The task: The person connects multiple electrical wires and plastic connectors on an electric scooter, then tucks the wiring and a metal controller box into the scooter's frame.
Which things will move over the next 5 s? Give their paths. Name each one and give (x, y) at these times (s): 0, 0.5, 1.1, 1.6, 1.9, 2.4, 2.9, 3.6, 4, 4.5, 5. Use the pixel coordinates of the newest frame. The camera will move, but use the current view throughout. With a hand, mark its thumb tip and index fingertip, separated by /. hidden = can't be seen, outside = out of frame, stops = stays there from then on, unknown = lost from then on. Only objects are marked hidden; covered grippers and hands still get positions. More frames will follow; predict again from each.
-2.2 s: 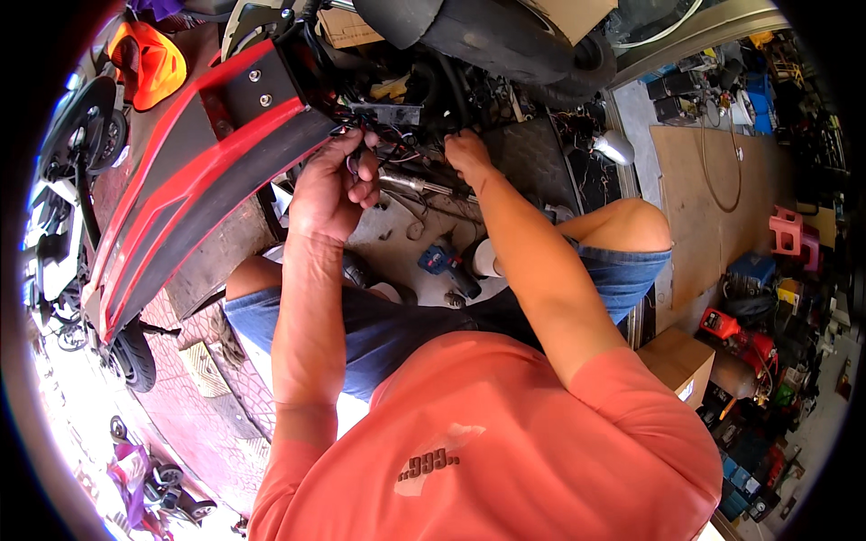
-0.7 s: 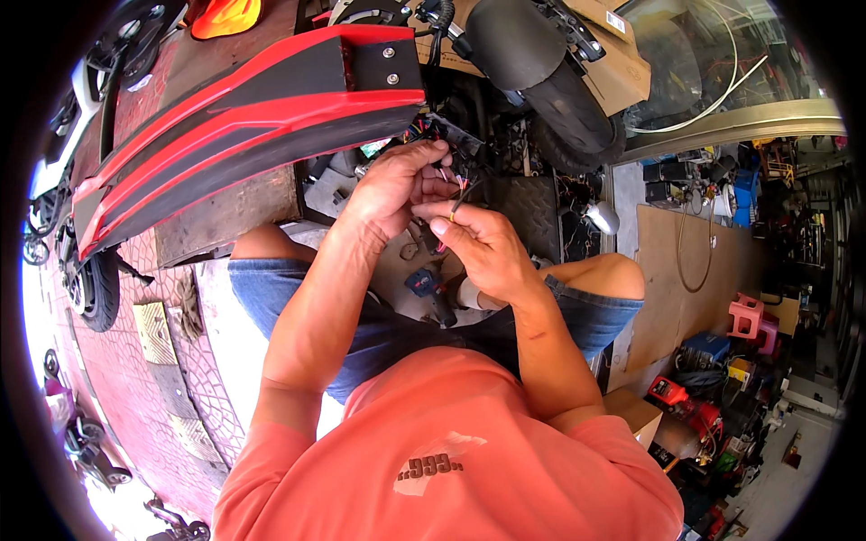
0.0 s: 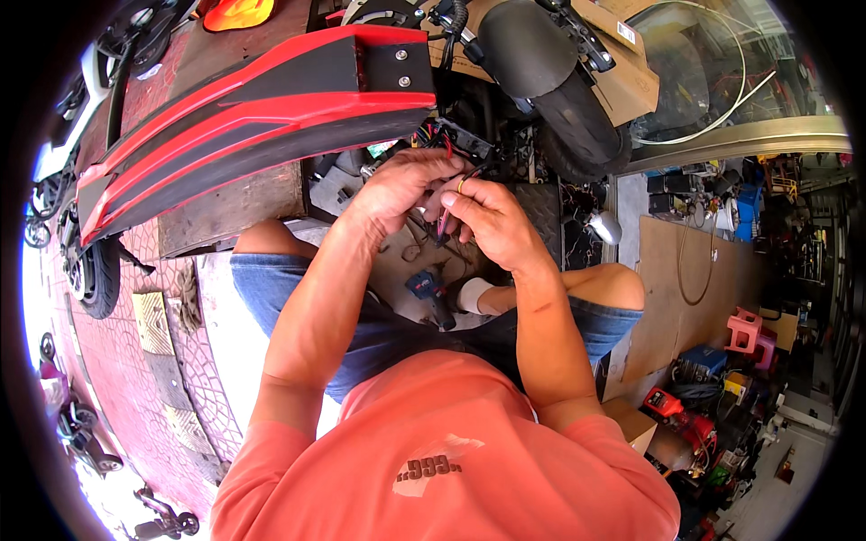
multicolored wire harness with plastic connectors: (442, 220) (449, 223) (475, 200) (459, 205) (449, 211) (461, 207) (459, 200) (460, 224) (502, 201) (477, 233) (465, 221)
black cable with yellow and red leads: (461, 184) (458, 190) (510, 178) (522, 169) (522, 165) (539, 165) (540, 166) (532, 164) (556, 168) (525, 182) (514, 203)
left hand: (456, 159)/(466, 171) (453, 165)/(459, 178) (458, 157)/(463, 166) (470, 173)/(470, 177) (470, 181)/(471, 187) (476, 170)/(479, 191) (465, 160)/(473, 180) (494, 193)/(494, 212) (493, 224)/(485, 227) (493, 212)/(504, 228) (482, 199)/(494, 221)
right hand: (446, 199)/(434, 210) (447, 208)/(429, 209) (483, 184)/(476, 178) (484, 165)/(488, 166) (487, 156)/(488, 160) (504, 154)/(505, 150) (510, 158)/(505, 164) (498, 168)/(494, 172) (519, 169)/(518, 173) (493, 187)/(490, 191) (528, 179)/(511, 193)

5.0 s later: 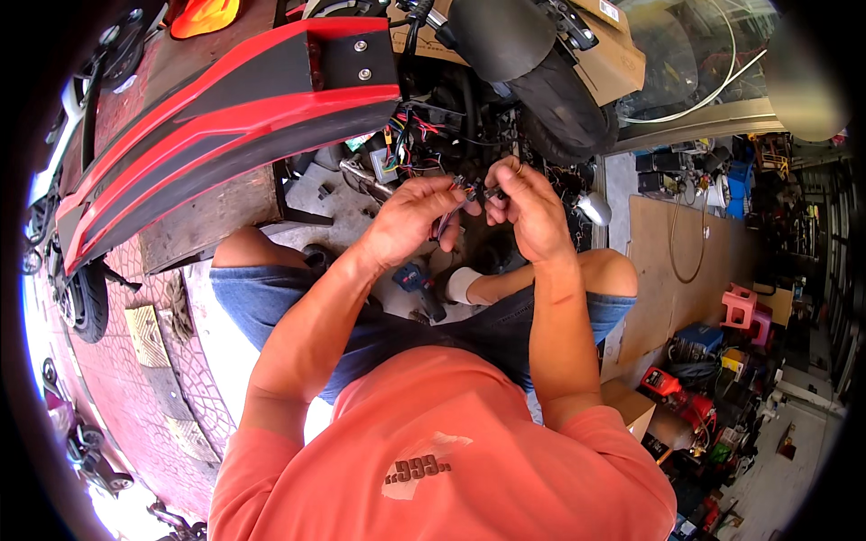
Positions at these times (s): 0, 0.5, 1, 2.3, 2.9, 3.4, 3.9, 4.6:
multicolored wire harness with plastic connectors: (447, 214) (448, 217) (441, 209) (456, 231) (457, 238) (455, 241) stops
black cable with yellow and red leads: (498, 192) (520, 172) (511, 176) (500, 165) (503, 167) (503, 165) (505, 165) (498, 176)
left hand: (463, 190)/(477, 212) (453, 195)/(474, 207) (451, 184)/(471, 202) (456, 214)/(474, 241) (447, 204)/(439, 243) (454, 216)/(441, 247) (457, 215)/(449, 255) (449, 219)/(464, 269)
right hand: (511, 167)/(494, 182) (514, 181)/(501, 175) (505, 199)/(494, 183) (485, 194)/(476, 182) (478, 190)/(480, 183) (471, 187)/(479, 188) (474, 190)/(482, 192) (468, 200)/(469, 204)

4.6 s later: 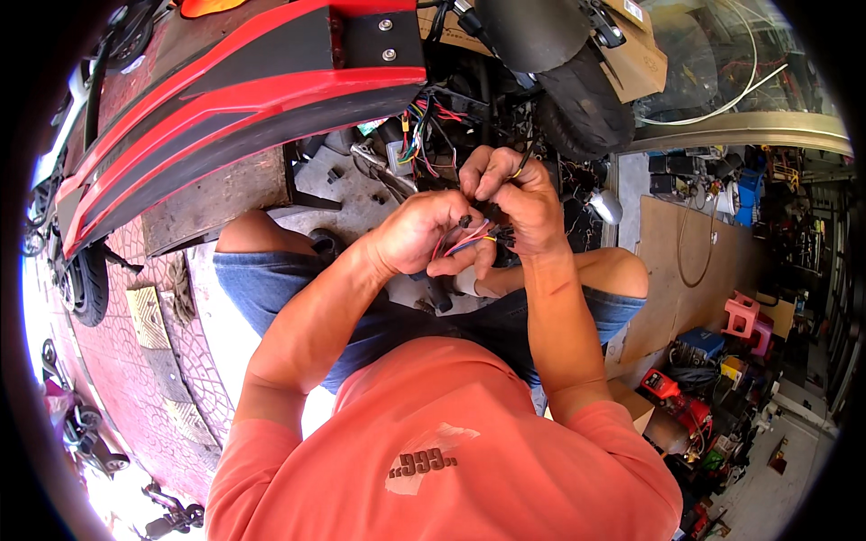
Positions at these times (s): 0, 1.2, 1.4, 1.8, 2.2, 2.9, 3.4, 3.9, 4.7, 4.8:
multicolored wire harness with plastic connectors: (470, 238) (475, 218) (486, 224) (494, 207) (486, 216) (478, 216) (479, 214) (474, 219) stops
left hand: (466, 210)/(478, 263) (485, 203)/(490, 223) (499, 217)/(499, 222) (491, 220)/(498, 216) (495, 196)/(496, 199) (479, 187)/(478, 193) (476, 186)/(477, 194) (463, 184)/(470, 199) (477, 181)/(478, 196) (481, 180)/(480, 196)
right hand: (486, 192)/(487, 197) (532, 173)/(521, 174) (524, 178)/(513, 176) (520, 197)/(516, 179) (519, 190)/(520, 173) (517, 172)/(513, 171) (515, 171)/(511, 169) (510, 175)/(505, 167) stops

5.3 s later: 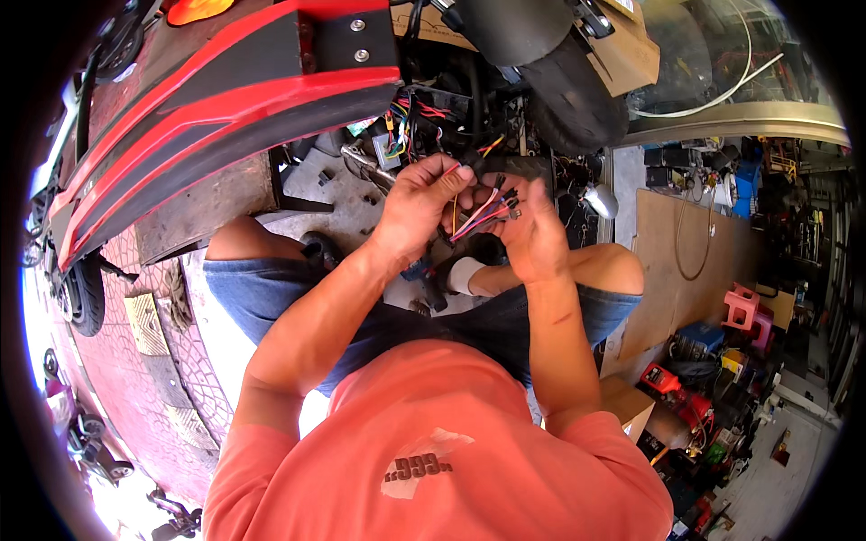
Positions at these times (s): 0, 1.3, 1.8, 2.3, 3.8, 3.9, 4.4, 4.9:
multicolored wire harness with plastic connectors: (482, 212) (518, 203) (499, 208) (473, 200) (475, 196) (476, 195) (476, 192) (482, 188)
left hand: (466, 166)/(468, 182) (456, 171)/(461, 153) (439, 160)/(454, 149) (465, 171)/(482, 147) (453, 167)/(480, 173) (456, 167)/(482, 173) (459, 171)/(475, 174) (455, 156)/(469, 164)
right hand: (536, 178)/(490, 177) (550, 187)/(533, 175) (526, 185)/(496, 179) (487, 199)/(469, 216) (490, 192)/(491, 194) (490, 191)/(492, 193) (489, 191)/(494, 196) (512, 185)/(491, 180)

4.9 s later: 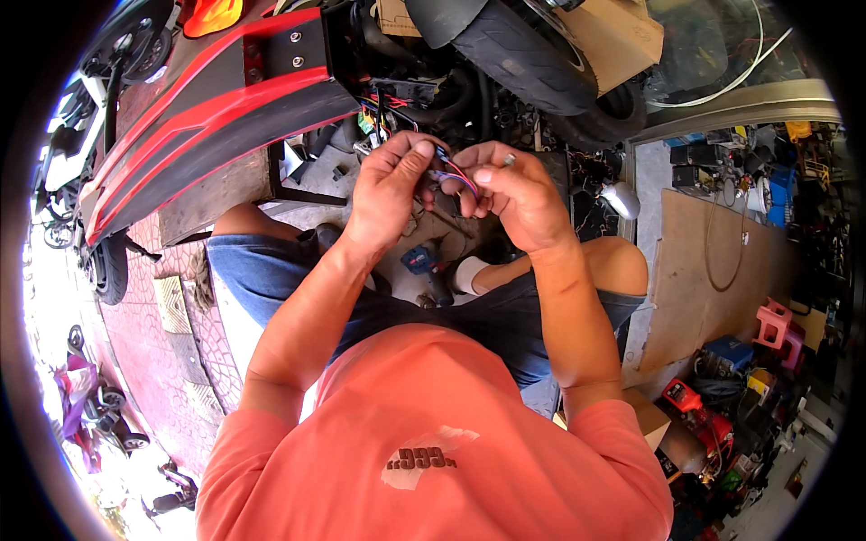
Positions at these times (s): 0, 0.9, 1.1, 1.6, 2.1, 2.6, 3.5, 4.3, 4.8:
multicolored wire harness with plastic connectors: (455, 174) (457, 168) (450, 193) (454, 170) (433, 153) (431, 150) (430, 156) (439, 151) (432, 152)
left hand: (426, 143)/(443, 152) (446, 131)/(459, 138) (470, 138)/(478, 140) (407, 95)/(422, 105) (412, 116)/(416, 117) (415, 119)/(417, 116) (420, 123)/(422, 121) (413, 128)/(415, 122) (407, 122)/(414, 123)
right hand: (483, 170)/(464, 166) (479, 180)/(471, 176) (467, 198)/(454, 198) (468, 167)/(467, 175) (447, 143)/(452, 144) (443, 140)/(448, 140) (444, 137)/(445, 142) (445, 157)/(443, 146) (443, 144)/(445, 143)

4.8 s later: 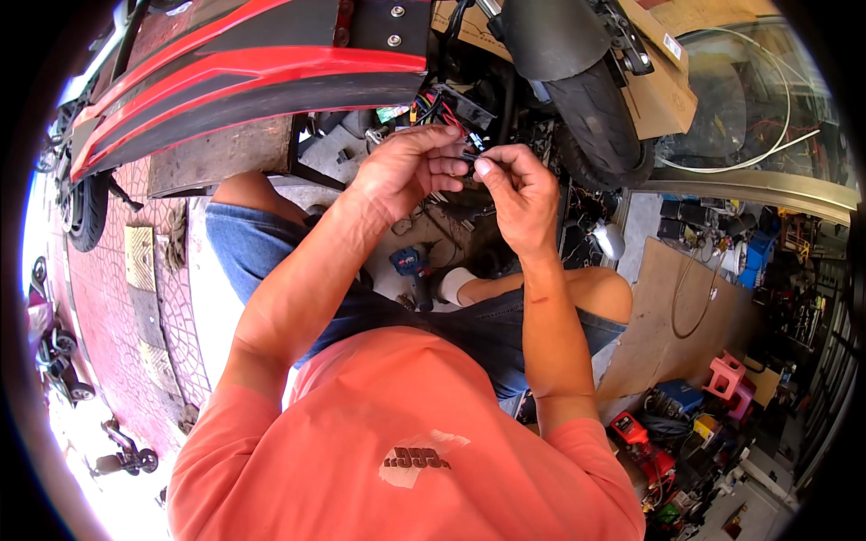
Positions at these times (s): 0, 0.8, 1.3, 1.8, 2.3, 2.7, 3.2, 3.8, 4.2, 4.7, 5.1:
multicolored wire harness with plastic connectors: (468, 168) (464, 198) (465, 205) (466, 208) (462, 207) (472, 203) stops
left hand: (451, 130)/(457, 133) (446, 132)/(447, 132) (448, 134)/(449, 128) (452, 134)/(453, 131) (457, 135)/(460, 135) (421, 170)/(437, 162) (440, 171)/(434, 155) (409, 162)/(420, 160) (395, 152)/(411, 155) (396, 153)/(412, 154) (409, 164)/(421, 164)
right hand: (482, 163)/(483, 162) (478, 159)/(479, 161) (486, 153)/(487, 161) (485, 156)/(479, 160) (479, 153)/(472, 161) (494, 152)/(488, 145) (489, 155)/(488, 145) (494, 157)/(495, 153) (507, 154)/(501, 149) (509, 155)/(503, 152) (508, 145)/(504, 144)

